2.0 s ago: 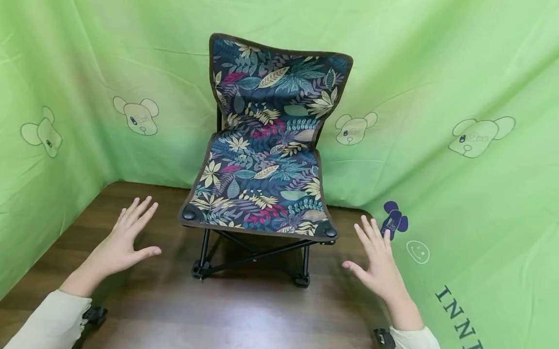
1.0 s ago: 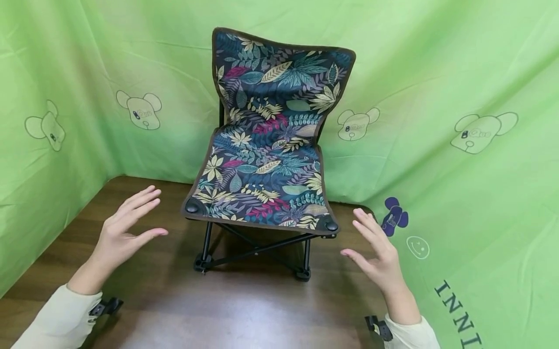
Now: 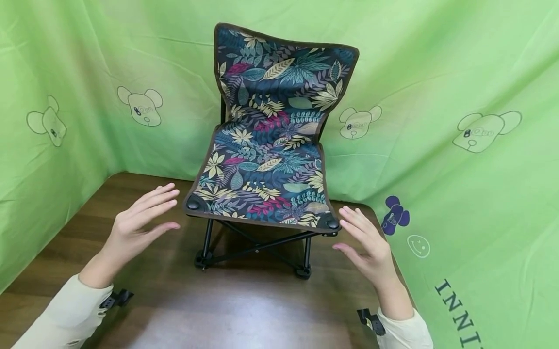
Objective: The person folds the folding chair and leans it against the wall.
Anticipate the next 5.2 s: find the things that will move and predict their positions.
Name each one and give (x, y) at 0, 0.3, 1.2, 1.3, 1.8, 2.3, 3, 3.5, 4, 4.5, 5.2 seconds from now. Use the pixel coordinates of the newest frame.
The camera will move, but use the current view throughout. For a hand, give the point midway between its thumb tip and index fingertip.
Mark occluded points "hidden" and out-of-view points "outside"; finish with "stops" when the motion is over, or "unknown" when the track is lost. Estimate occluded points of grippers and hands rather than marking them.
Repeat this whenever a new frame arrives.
left hand: (193, 215) (199, 216) (214, 212) (213, 209) (214, 209) (215, 208) (220, 209) (220, 208) (221, 205) (224, 204) (224, 201)
right hand: (351, 234) (349, 233) (343, 230) (343, 229) (343, 228) (339, 228) (337, 228) (337, 227) (336, 224) (336, 222) (326, 221)

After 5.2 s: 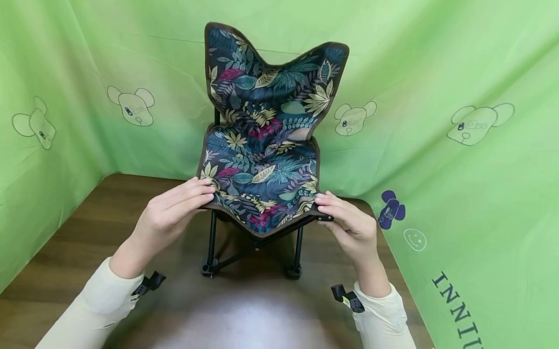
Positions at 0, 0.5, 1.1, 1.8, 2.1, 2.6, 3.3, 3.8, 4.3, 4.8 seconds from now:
leaf-patterned folding chair: (262, 158) (258, 159) (250, 154) (248, 148) (246, 147) (247, 145) (250, 143) (250, 141) (255, 139) (260, 138)
left hand: (224, 203) (218, 196) (210, 187) (210, 176) (210, 175) (214, 169) (221, 166) (227, 164) (238, 160) (248, 158)
right hand: (334, 217) (324, 215) (310, 208) (301, 200) (297, 199) (295, 193) (294, 186) (292, 183) (293, 176) (294, 171)

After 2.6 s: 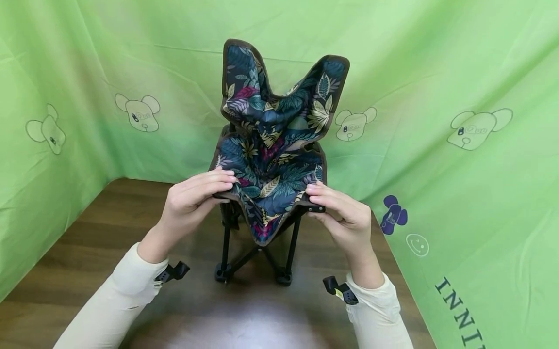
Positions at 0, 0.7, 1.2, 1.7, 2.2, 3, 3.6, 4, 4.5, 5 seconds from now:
left hand: (244, 191) (252, 188) (259, 185) (268, 180) (277, 177) (278, 174) (279, 173) (279, 172) stops
right hand: (324, 206) (324, 201) (323, 198) (323, 191) (321, 186) (314, 182) (311, 180) (308, 178) (309, 178) (316, 178)

